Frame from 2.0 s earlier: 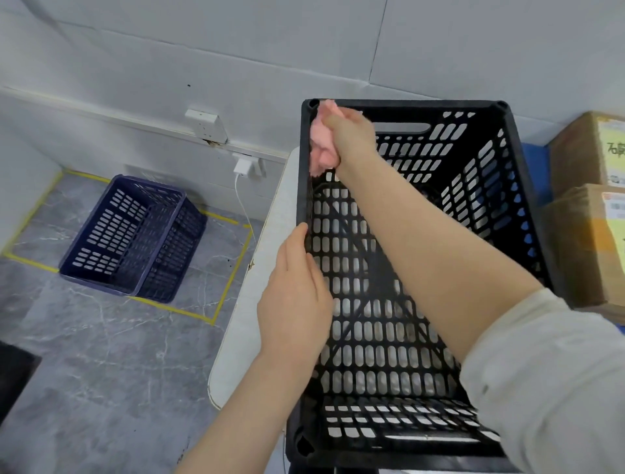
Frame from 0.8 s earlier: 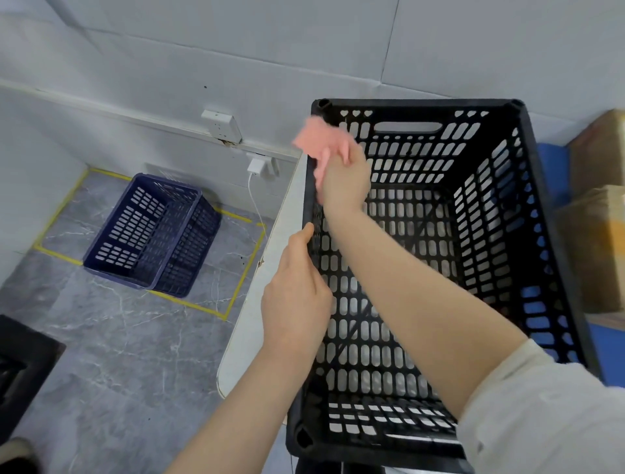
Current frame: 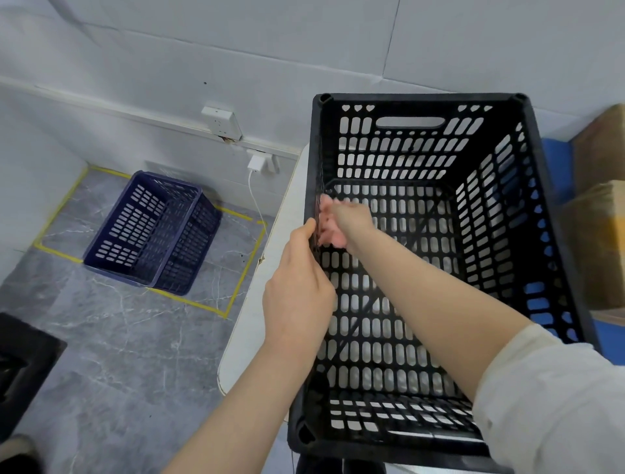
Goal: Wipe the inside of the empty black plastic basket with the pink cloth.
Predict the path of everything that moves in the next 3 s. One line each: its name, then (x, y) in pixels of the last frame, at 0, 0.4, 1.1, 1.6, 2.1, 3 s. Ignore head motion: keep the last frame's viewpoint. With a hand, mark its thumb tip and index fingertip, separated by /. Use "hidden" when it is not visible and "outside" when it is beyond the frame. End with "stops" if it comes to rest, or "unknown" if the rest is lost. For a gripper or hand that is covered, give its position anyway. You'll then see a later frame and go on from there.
pink cloth: (328, 223) (309, 155) (333, 244) (331, 198) (334, 282) (332, 326)
left hand: (306, 262)/(312, 222) (304, 266)/(312, 224) (306, 258)/(311, 220) (303, 266)/(311, 222) (303, 261)/(307, 221) (294, 253)/(308, 222)
right hand: (324, 205)/(327, 208) (317, 147)/(305, 147) (325, 254)/(319, 250) (330, 202)/(309, 197) (322, 258)/(317, 255) (310, 310)/(311, 310)

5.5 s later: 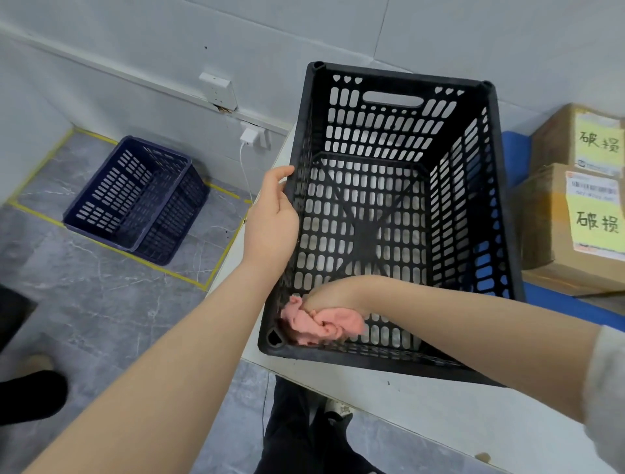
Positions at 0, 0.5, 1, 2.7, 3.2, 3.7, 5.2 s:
pink cloth: hidden (333, 330) (335, 151) (310, 270) (306, 285) (302, 299) (343, 306)
left hand: (276, 202)/(292, 170) (277, 195)/(295, 165) (307, 158)/(302, 102) (303, 154)/(304, 94) stops

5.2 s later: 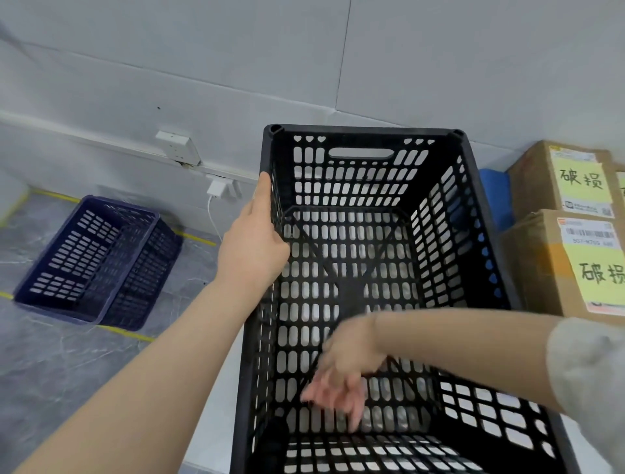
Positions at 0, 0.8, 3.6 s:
pink cloth: (336, 393) (341, 293) (298, 208)
right hand: (334, 386)/(322, 380) (364, 321)/(337, 299) (291, 220)/(292, 209)

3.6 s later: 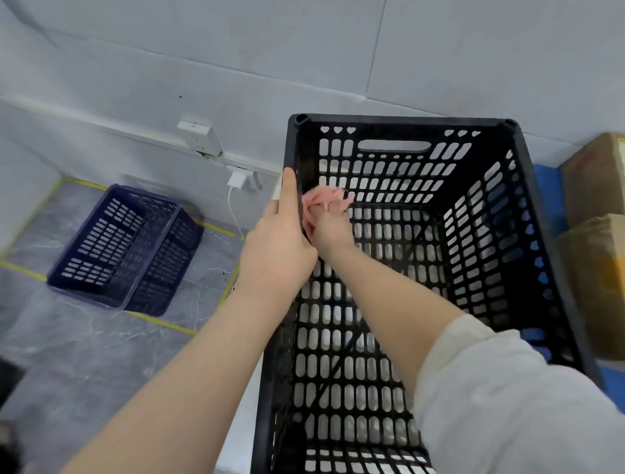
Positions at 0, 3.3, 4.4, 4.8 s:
pink cloth: (321, 203) hidden (409, 238) (393, 287)

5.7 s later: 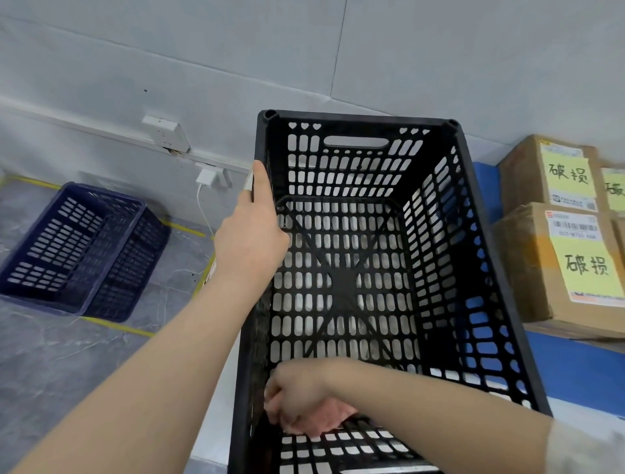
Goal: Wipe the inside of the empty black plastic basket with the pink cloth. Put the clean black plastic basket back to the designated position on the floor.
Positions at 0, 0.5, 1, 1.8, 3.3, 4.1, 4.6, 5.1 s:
pink cloth: (312, 415) (391, 358) (534, 315) outside outside (513, 453) (509, 450) (512, 455)
left hand: (263, 227)/(252, 154) (263, 198)/(269, 135) (558, 269)/(481, 281) outside outside (449, 466)/(422, 464) (425, 471)/(418, 466) outside/(425, 473)
right hand: (286, 419)/(280, 425) (398, 367)/(392, 298) outside/(594, 225) outside outside (620, 469)/(599, 447) (608, 431)/(589, 424) outside

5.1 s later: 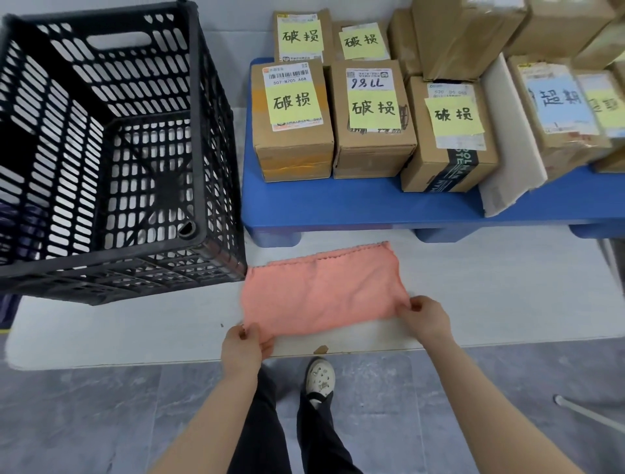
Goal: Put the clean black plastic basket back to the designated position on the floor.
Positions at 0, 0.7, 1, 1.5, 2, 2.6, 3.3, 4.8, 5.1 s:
pink cloth: (324, 291) (354, 292) (346, 293) (342, 309) (342, 309) (336, 313) (332, 302) (313, 301) (312, 289)
left hand: (252, 326)/(254, 326) (241, 276)/(229, 282) (267, 303)/(260, 311) (330, 369)/(336, 331) (344, 361)/(326, 319) (318, 358)/(331, 315) (304, 324)/(295, 313) (290, 351)/(295, 314) (296, 312)/(296, 278)
right hand: (399, 305)/(404, 307) (463, 282)/(462, 283) (436, 313)/(440, 309) (420, 325)/(424, 332) (409, 326)/(423, 320) (398, 303)/(404, 269) (351, 269)/(362, 279) (336, 323)/(322, 288) (331, 301)/(320, 270)

